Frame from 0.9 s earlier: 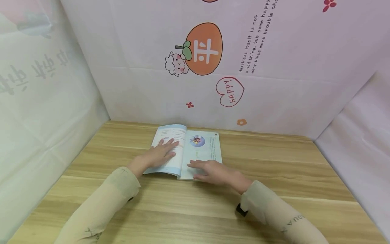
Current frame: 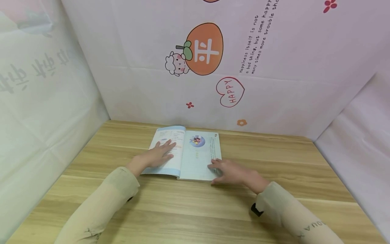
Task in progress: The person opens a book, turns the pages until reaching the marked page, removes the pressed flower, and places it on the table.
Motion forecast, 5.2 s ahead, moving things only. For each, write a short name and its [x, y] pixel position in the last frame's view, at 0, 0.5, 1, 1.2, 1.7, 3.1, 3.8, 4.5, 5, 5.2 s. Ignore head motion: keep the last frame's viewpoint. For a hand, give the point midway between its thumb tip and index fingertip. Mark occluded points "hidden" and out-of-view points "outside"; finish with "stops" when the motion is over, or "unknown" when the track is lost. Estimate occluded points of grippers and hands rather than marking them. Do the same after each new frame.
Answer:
right hand: [214, 175] [219, 176] [219, 175] [219, 175] [222, 172] [212, 148] [204, 154] [197, 162] [194, 164] [192, 164]

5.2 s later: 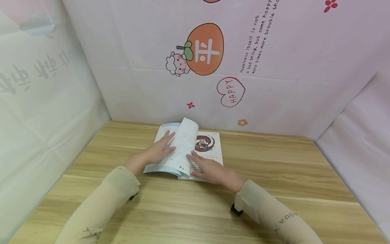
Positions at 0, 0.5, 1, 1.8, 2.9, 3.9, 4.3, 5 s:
left hand: [178, 140] [183, 144] [184, 146] [183, 149] unknown
right hand: [192, 164] [187, 166] [184, 169] [177, 175] [203, 176] [213, 175] [220, 174] [221, 167]

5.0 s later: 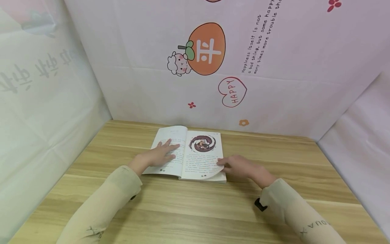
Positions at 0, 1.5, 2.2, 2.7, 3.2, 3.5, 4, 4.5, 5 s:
right hand: [223, 167] [201, 160] [194, 161] [188, 162] [188, 162] [192, 164] [204, 172] [212, 176] [218, 177]

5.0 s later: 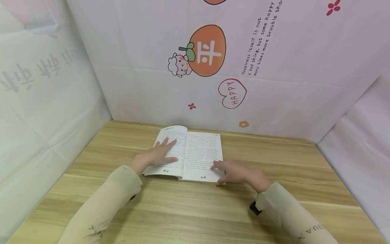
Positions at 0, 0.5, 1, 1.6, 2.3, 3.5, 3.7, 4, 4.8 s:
right hand: [218, 178] [220, 178] [225, 176] [221, 168] [205, 163] [189, 168] [188, 169] [185, 170] [181, 169]

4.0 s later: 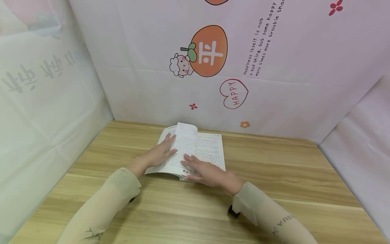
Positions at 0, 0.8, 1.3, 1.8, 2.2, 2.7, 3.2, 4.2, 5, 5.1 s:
left hand: [180, 142] [184, 147] [181, 146] [180, 148] [181, 150] unknown
right hand: [186, 170] [183, 169] [198, 171] [211, 177] [217, 178] [220, 178] [225, 176] [217, 155] [202, 160] [200, 162]

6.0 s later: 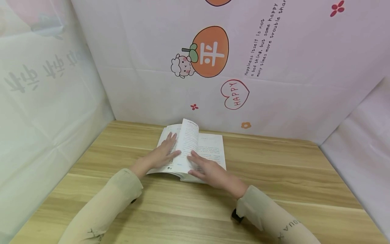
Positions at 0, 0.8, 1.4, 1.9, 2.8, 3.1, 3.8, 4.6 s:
left hand: [182, 142] [185, 145] [186, 148] [185, 148] stops
right hand: [192, 165] [180, 171] [174, 179] [186, 174] [216, 179] [222, 179] [228, 178] [224, 163]

